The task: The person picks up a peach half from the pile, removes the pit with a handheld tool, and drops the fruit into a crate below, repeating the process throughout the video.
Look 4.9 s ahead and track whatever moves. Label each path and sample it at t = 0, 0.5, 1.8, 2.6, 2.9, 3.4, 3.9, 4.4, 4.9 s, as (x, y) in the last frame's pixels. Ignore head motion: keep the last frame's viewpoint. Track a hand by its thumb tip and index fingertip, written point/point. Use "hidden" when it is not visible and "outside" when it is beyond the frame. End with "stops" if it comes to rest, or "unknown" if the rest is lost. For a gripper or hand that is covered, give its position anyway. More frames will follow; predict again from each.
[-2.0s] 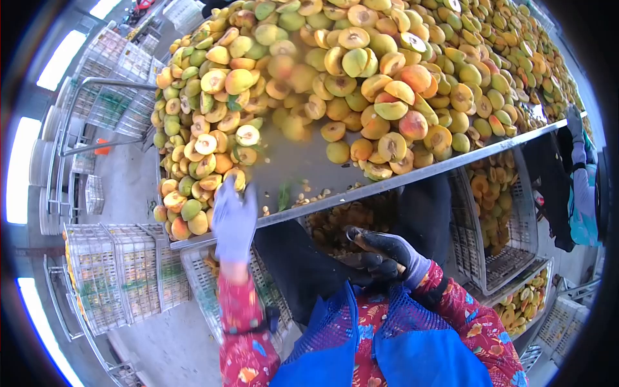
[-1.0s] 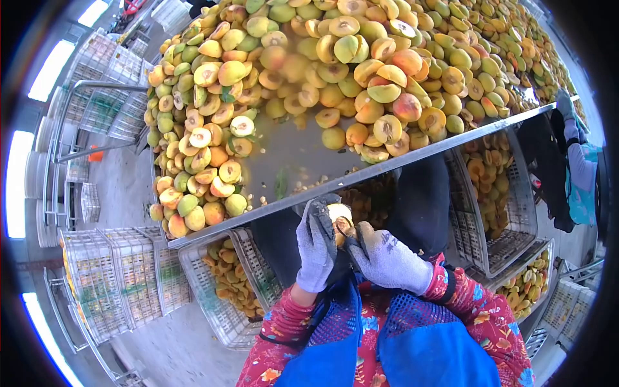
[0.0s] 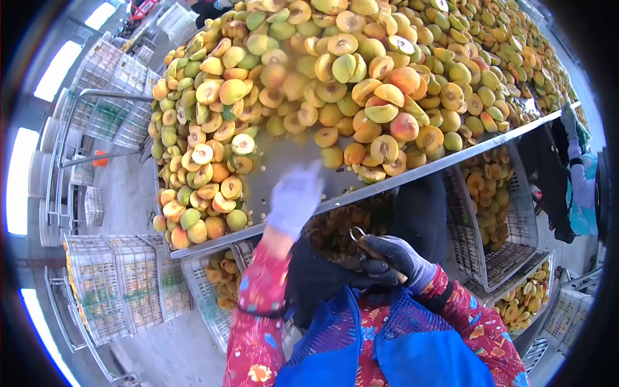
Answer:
metal loop pitting tool: (364, 242) (350, 231) (343, 261) (374, 233) (343, 236) (335, 256) (341, 258) (347, 260) (353, 262)
yellow peach half: (333, 157) (328, 217) (282, 250) hidden hidden hidden hidden hidden hidden
yellow peach half: (326, 136) (326, 136) (326, 136) (310, 168) (319, 232) (315, 260) (407, 279) (341, 290) (288, 294)
left hand: (321, 182)/(315, 163) (295, 202)/(329, 199) (264, 244)/(279, 238) (317, 165)/(301, 144) (310, 212)/(320, 202) (318, 244)/(317, 231) (330, 243)/(326, 234) (432, 245)/(430, 228) (263, 237)/(247, 223)
right hand: (370, 236)/(366, 256) (352, 246)/(360, 245) (352, 250)/(349, 277) (372, 241)/(372, 238) (344, 253)/(353, 246) (335, 271)/(346, 262) (342, 266)/(337, 275) (356, 264)/(354, 272) (347, 278)/(345, 273)

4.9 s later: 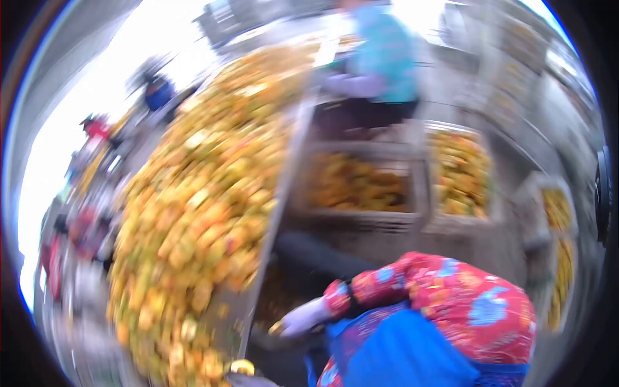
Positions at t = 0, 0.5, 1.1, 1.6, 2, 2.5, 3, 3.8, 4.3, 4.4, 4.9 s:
metal loop pitting tool: (278, 328) (276, 316) (272, 304) (269, 312) hidden hidden hidden (254, 329) (264, 332) (256, 333) (264, 321)
yellow peach half: hidden hidden hidden (220, 307) (217, 323) (223, 325) (217, 333) (249, 335) (256, 331) (252, 331) hidden
left hand: (238, 365)/(224, 365) (198, 349)/(181, 349) (202, 241)/(195, 242) (223, 311)/(208, 309) (225, 328)/(214, 331) (229, 328)/(220, 333) (219, 338)/(213, 342) (234, 349)/(241, 333) (248, 342)/(247, 335) (245, 340)/(244, 332) (246, 383)/outside
right hand: (282, 338)/(287, 337) (288, 326)/(276, 308) (276, 313)/(283, 305) (264, 314)/(276, 319) (210, 383)/(217, 385) outside outside (266, 335)/(255, 321) (267, 339)/(272, 332) (258, 335)/(270, 337) (265, 323)/(273, 325)

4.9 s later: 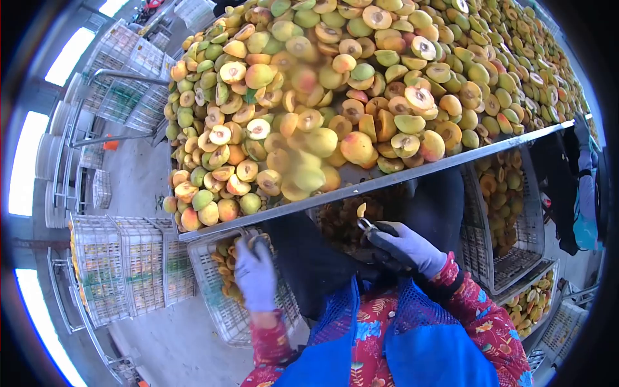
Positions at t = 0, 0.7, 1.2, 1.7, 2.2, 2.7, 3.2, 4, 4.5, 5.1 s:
metal loop pitting tool: (368, 227) (355, 230) (347, 242) (355, 248) (362, 252) (360, 238) (359, 224) (348, 238) (348, 241) (355, 248)
yellow peach half: (294, 189) (315, 209) (333, 233) (342, 228) (353, 233) hidden hidden hidden hidden hidden
yellow-green peach half: (308, 177) (308, 177) (308, 177) (308, 177) (308, 177) (308, 177) (299, 196) (338, 237) (335, 237) (325, 246)
left hand: (262, 241)/(249, 236) (316, 229)/(301, 186) (299, 226)/(333, 210) (333, 231)/(344, 211) (339, 232)/(352, 216) (256, 231)/(239, 231) (303, 195)/(295, 185) (321, 228)/(329, 220) (324, 235)/(327, 224) (342, 232)/(338, 220)
right hand: (371, 234)/(368, 237) (359, 247)/(369, 237) (349, 257)/(360, 245) (360, 235)/(354, 260) (365, 237)/(360, 261) (367, 233)/(362, 252) (360, 238)/(365, 237) (350, 254)/(361, 250) (350, 259)/(362, 250) (355, 249)/(354, 265)

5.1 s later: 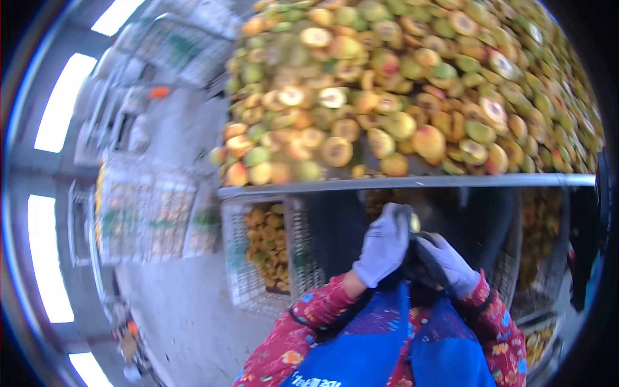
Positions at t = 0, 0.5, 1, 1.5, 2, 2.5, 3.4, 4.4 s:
metal loop pitting tool: (413, 239) (418, 247) (421, 236) (429, 238) (409, 221) (409, 226) (414, 233) (415, 250)
yellow-green peach half: (414, 223) (419, 229) (322, 231) hidden hidden hidden hidden hidden
orange peach half: (337, 151) (337, 151) (337, 151) (343, 149) (385, 200) (391, 218) (403, 224) (415, 231)
left hand: (402, 220)/(401, 207) (408, 225)/(416, 214) (308, 232)/(300, 221) (345, 153)/(327, 139) (371, 187)/(380, 176) (379, 213)/(379, 198) (388, 216)/(396, 206) (405, 223)/(409, 217)
right hand: (413, 239)/(408, 255) (426, 233)/(421, 255) (430, 228)/(417, 248) (436, 231)/(422, 236) (410, 239)/(421, 230) (406, 243)/(419, 237) (411, 249)/(427, 246) (411, 259)/(425, 256)

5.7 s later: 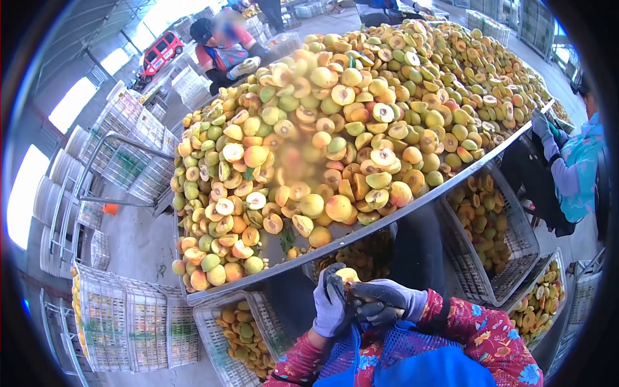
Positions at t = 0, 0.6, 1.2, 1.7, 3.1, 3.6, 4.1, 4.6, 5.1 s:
metal loop pitting tool: (352, 288) (358, 294) (366, 272) (349, 269) (358, 259) (357, 266) (350, 265) (349, 276) (354, 263)
orange peach half: (346, 278) (331, 283) hidden hidden hidden hidden hidden hidden hidden
yellow peach half: (303, 225) (303, 225) (303, 225) (297, 235) (336, 255) (337, 263) (320, 273) (330, 268) (337, 260)
left hand: (341, 279)/(341, 268) (315, 284)/(320, 278) (302, 232)/(296, 212) (303, 245)/(291, 228) (339, 268)/(318, 239) (334, 275)/(329, 257) (328, 274)/(324, 264) (323, 263)/(327, 257) (320, 251)/(334, 247)
right hand: (357, 285)/(361, 303) (361, 283)/(362, 304) (370, 266)/(365, 284) (351, 271)/(354, 286) (359, 265)/(361, 274) (360, 279)/(365, 271) (353, 278)/(361, 269) (351, 280)/(360, 273) (358, 260)/(358, 279)

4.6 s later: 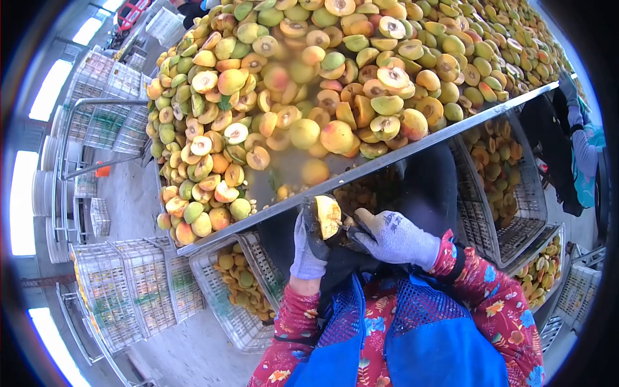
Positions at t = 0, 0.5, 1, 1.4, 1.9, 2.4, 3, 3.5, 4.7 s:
metal loop pitting tool: (351, 228) (358, 217) (357, 219) (358, 223) (354, 242) (361, 219) (360, 226) (369, 197) (341, 218)
yellow peach half: (327, 216) (336, 210) (336, 216) (338, 220) (334, 218) (336, 212) (340, 202) (344, 198) hidden
left hand: (318, 210)/(324, 201) (313, 198)/(332, 190) (319, 198)/(325, 192) (311, 199)/(326, 198) (316, 200)/(328, 195) (314, 191)/(327, 190) (323, 181)/(325, 174) (338, 181)/(336, 179) (342, 128)/(331, 130)
right hand: (353, 236)/(364, 225) (363, 214)/(363, 237) (358, 228)/(363, 227) (359, 228)/(364, 244) (353, 251)/(353, 259) (361, 229)/(366, 236) (363, 228)/(365, 244) (372, 203)/(374, 222) (353, 237)/(359, 218)

